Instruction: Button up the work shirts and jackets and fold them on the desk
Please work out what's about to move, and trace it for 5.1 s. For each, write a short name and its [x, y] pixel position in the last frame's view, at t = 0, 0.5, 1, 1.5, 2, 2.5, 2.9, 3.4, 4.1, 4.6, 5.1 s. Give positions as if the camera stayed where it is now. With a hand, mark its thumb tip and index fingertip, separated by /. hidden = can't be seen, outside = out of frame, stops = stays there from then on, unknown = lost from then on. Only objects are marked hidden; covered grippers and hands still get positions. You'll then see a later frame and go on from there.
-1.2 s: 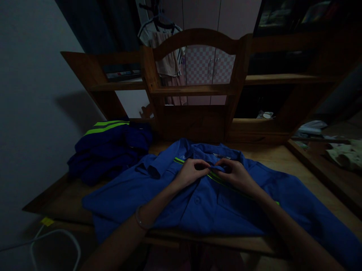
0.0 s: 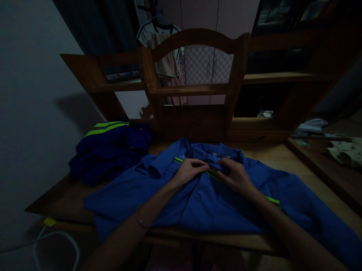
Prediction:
left hand: [209, 167]/[209, 166] [208, 166]/[211, 164] [208, 177]/[209, 173] [205, 174]/[209, 172] [208, 178]/[210, 175] [210, 176]/[212, 173] [208, 174]/[211, 172] [208, 176]/[212, 173] [213, 178]/[212, 174] stops
right hand: [216, 170]/[215, 167] [215, 168]/[215, 168] [217, 176]/[213, 174] [215, 175]/[212, 173] [212, 177]/[212, 174] [214, 176]/[213, 173] [215, 175]/[214, 172] stops

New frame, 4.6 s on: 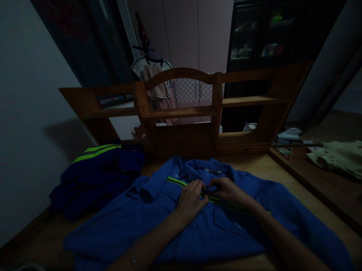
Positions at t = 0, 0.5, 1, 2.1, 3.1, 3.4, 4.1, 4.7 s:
blue work shirt with reflective stripe: [206, 215] [206, 214] [207, 215] [208, 211] [203, 221] [201, 222] [199, 223] [198, 223]
left hand: [203, 195]/[206, 191] [206, 196]/[206, 191] [205, 196]/[207, 193] [203, 189]/[201, 180] [189, 240]/[192, 227] [190, 250]/[199, 247] [194, 249]/[193, 241] [193, 244]/[192, 232]
right hand: [210, 194]/[207, 189] [209, 192]/[208, 189] [214, 194]/[208, 190] [218, 195]/[217, 191] [202, 231]/[195, 227] [203, 239]/[198, 234] [197, 255]/[195, 240] [196, 237]/[195, 229]

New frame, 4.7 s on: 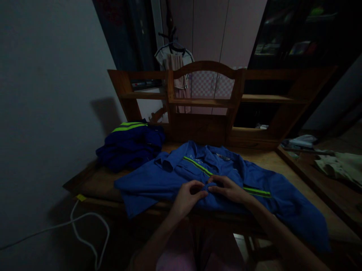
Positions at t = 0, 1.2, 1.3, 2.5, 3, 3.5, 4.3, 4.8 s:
left hand: [208, 193]/[206, 188] [205, 204]/[206, 198] [204, 203]/[204, 199] [202, 179]/[202, 173] [201, 187]/[202, 186] [196, 171]/[197, 172] [198, 178]/[199, 175] [197, 178]/[198, 174]
right hand: [210, 189]/[208, 186] [218, 198]/[215, 195] [218, 194]/[217, 190] [220, 171]/[213, 155] [214, 180]/[211, 176] [203, 173]/[202, 171] [200, 179]/[200, 177] [200, 179]/[199, 175]

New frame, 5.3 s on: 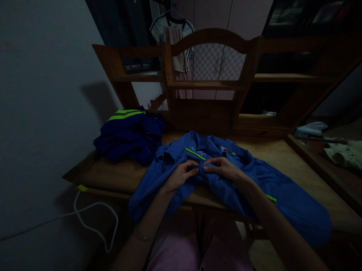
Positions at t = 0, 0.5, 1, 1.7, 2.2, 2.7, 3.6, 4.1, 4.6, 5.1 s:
blue work shirt with reflective stripe: [215, 170] [215, 171] [216, 171] [216, 172] [217, 172] [223, 157] [223, 159] stops
left hand: [200, 169]/[202, 168] [201, 170]/[202, 169] [200, 168]/[199, 168] [198, 167]/[197, 165] [197, 166]/[198, 164] [168, 159]/[169, 151] [205, 154]/[203, 152] [206, 156]/[206, 155] [213, 163]/[212, 160] [208, 159]/[207, 159]
right hand: [206, 169]/[202, 168] [205, 173]/[204, 172] [207, 169]/[205, 165] [207, 178]/[199, 167] [207, 177]/[200, 168] [253, 133]/[244, 126] [211, 152]/[207, 146] [211, 156]/[209, 153] [216, 163]/[212, 161] [214, 158]/[212, 157]

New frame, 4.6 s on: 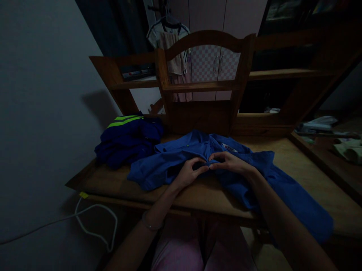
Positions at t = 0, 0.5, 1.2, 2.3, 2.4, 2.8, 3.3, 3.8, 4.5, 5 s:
left hand: [209, 167]/[209, 163] [204, 162]/[203, 162] [202, 160]/[200, 157] [201, 167]/[201, 164] [202, 165]/[202, 164] [200, 169]/[201, 169] [198, 184]/[198, 175] [196, 176]/[197, 175] [195, 176]/[197, 176] [190, 174]/[198, 172]
right hand: [211, 167]/[208, 164] [210, 161]/[208, 160] [208, 162]/[204, 160] [217, 150]/[214, 149] [220, 147]/[217, 147] [206, 173]/[199, 158] [203, 172]/[201, 170] [202, 178]/[201, 172] [202, 180]/[200, 175] [200, 179]/[200, 174]

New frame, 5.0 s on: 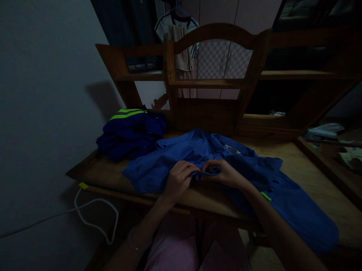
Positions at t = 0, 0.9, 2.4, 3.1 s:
left hand: [193, 173]/[202, 171] [195, 177]/[198, 171] [201, 167]/[199, 168] [199, 171]/[202, 162]
right hand: [204, 178]/[203, 174] [206, 174]/[206, 172] [207, 169]/[204, 165] [209, 168]/[203, 163]

